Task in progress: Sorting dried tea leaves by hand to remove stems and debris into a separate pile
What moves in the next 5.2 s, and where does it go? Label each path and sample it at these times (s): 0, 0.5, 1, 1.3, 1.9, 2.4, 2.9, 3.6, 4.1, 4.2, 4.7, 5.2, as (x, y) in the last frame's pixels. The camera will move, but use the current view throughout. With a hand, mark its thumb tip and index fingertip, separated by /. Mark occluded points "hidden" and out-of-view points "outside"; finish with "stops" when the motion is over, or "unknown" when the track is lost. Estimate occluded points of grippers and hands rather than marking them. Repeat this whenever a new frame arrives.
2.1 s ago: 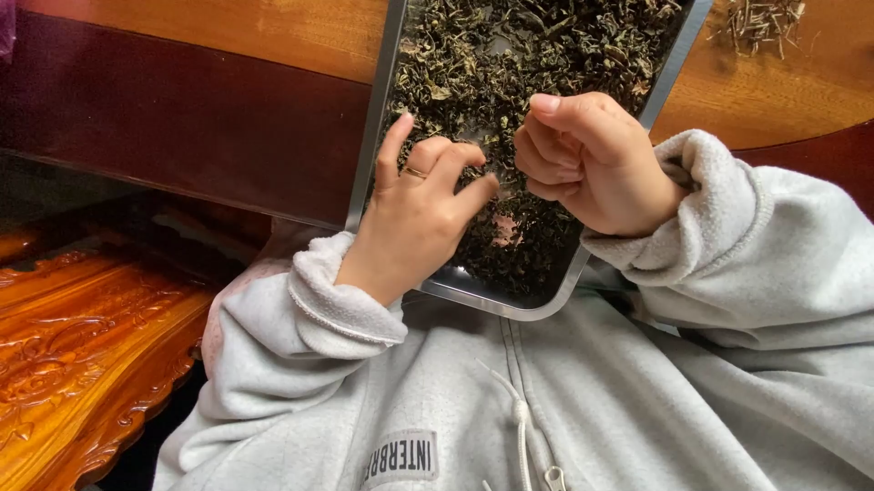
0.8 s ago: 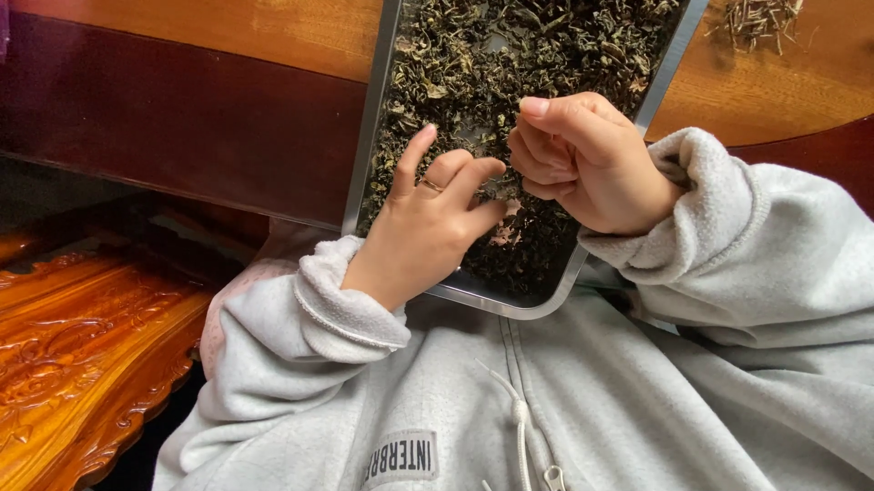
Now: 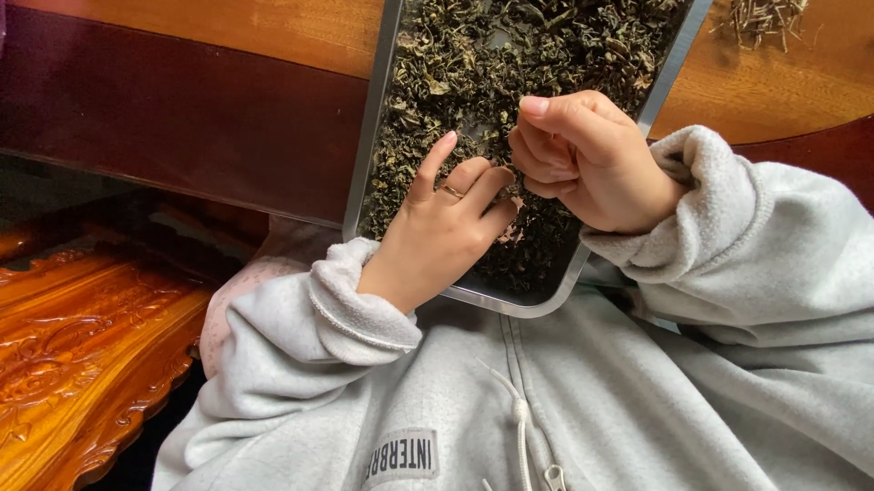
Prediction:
left hand: (498, 203)/(509, 208) (495, 184)/(486, 176) (498, 195)/(480, 201) (463, 157)/(459, 137) (462, 168)/(456, 131) (433, 155)/(427, 132) (437, 161)/(432, 149) (434, 133)/(424, 141) (442, 159)/(428, 148) (436, 144)/(426, 151) (458, 157)/(445, 168) (478, 177)/(468, 182)
right hand: (525, 103)/(568, 161) (510, 118)/(565, 171) (482, 151)/(516, 209) (561, 77)/(605, 143) (561, 68)/(596, 138) (551, 75)/(590, 146) (546, 82)/(585, 149) (544, 83)/(582, 147) (543, 81)/(584, 147) (542, 82)/(583, 148) (524, 115)/(575, 160) (487, 180)/(492, 179)

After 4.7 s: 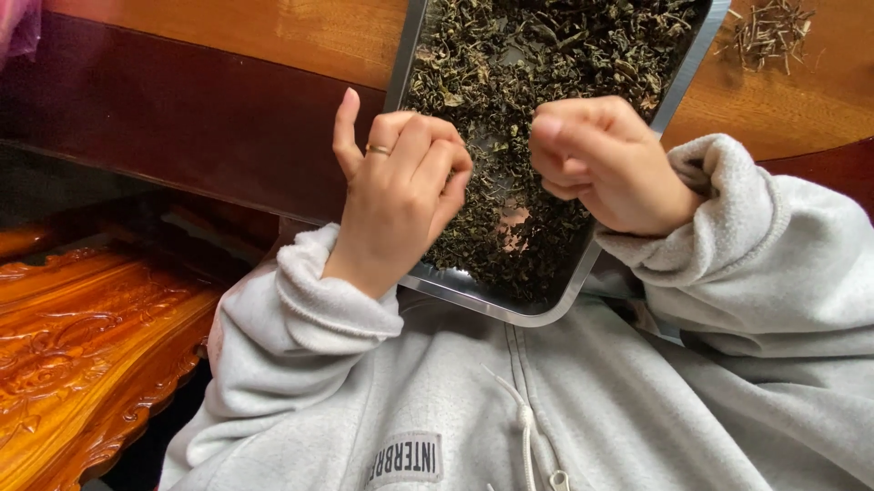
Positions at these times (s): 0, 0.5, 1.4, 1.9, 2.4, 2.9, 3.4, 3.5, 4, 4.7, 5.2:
left hand: (471, 164)/(458, 175) (491, 184)/(481, 189) (464, 149)/(456, 154) (494, 180)/(487, 177) (493, 182)/(488, 180) (504, 185)/(492, 184) (505, 188)/(505, 204) (511, 194)/(502, 205) (506, 184)/(498, 201) (507, 209)/(496, 200) (501, 205)/(492, 183)
right hand: (537, 126)/(585, 171) (500, 187)/(504, 186) (518, 154)/(559, 172) (505, 167)/(511, 177) (505, 166)/(513, 180) (506, 174)/(513, 185) (507, 176)/(514, 195) (507, 174)/(512, 195) (510, 172)/(513, 183) (510, 193)/(514, 193) (516, 173)/(518, 181)

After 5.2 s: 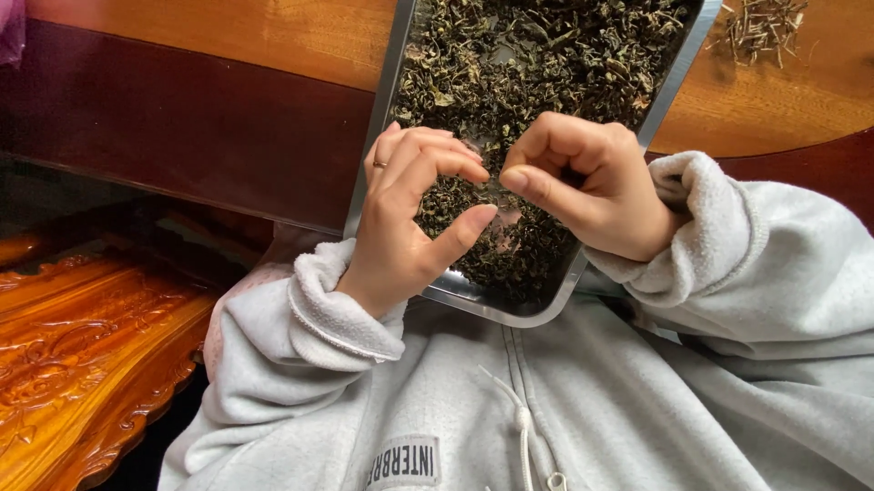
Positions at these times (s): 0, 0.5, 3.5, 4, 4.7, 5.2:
left hand: (492, 208)/(482, 185) (481, 191)/(476, 199) (481, 163)/(485, 142) (402, 157)/(401, 152) (471, 104)/(465, 101) (467, 119)/(459, 108)

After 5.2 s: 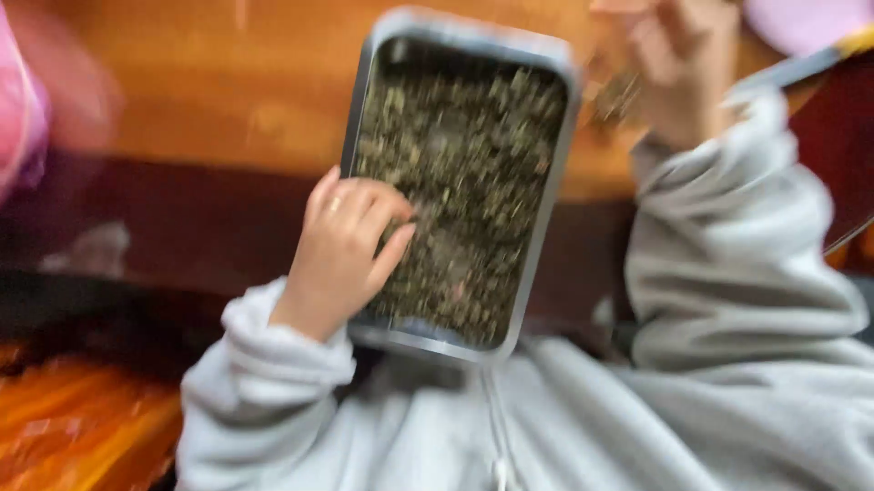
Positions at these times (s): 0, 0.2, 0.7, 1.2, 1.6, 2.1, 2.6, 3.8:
thin brown tea stem: hidden hidden hidden hidden hidden hidden (411, 135) (436, 188)
left hand: (414, 222)/(406, 214) (411, 223)/(403, 214) (409, 216)/(406, 186) (419, 236)/(415, 187) (409, 251)/(407, 229) (417, 242)/(405, 199) (409, 254)/(410, 226) (392, 228)/(392, 209)

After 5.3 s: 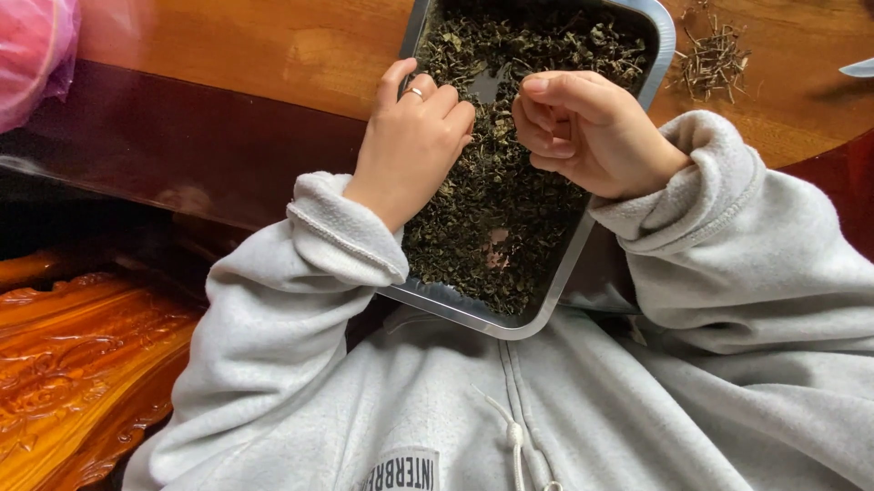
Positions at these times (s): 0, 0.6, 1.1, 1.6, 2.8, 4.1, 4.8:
dried tea sprig: hidden hidden hidden hidden (540, 140) (493, 179) (485, 185)
left hand: (468, 133)/(458, 129) (475, 129)/(462, 127) (508, 126)/(499, 130) (485, 134)/(483, 126) (465, 168)/(463, 174) (481, 182)/(483, 177) (483, 187)/(490, 139)
right hand: (529, 91)/(560, 123) (524, 93)/(558, 124) (530, 86)/(491, 108) (555, 59)/(575, 111) (547, 145)/(541, 136) (499, 187)/(508, 186) (488, 190)/(494, 184)

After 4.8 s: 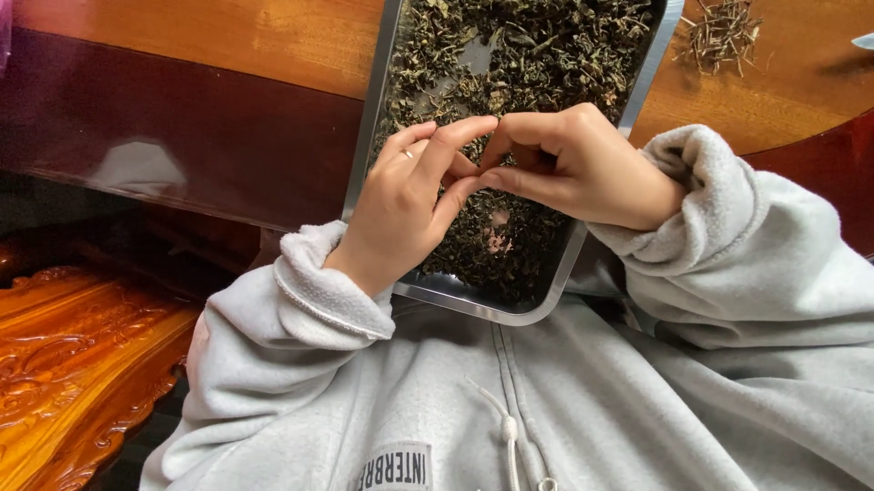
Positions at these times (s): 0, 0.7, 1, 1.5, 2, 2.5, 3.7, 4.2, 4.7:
left hand: (478, 176)/(487, 125) (485, 191)/(490, 164) (485, 189)/(488, 161) (483, 189)/(486, 163) (483, 188)/(486, 161) (483, 186)/(484, 158) (473, 187)/(475, 162) (471, 185)/(470, 159) (468, 186)/(466, 159)
right hand: (485, 181)/(490, 174) (559, 71)/(588, 90) (562, 77)/(561, 82) (554, 104)/(556, 97) (552, 106)/(553, 117) outside outside (510, 49)/(496, 42) (500, 34)/(512, 42)

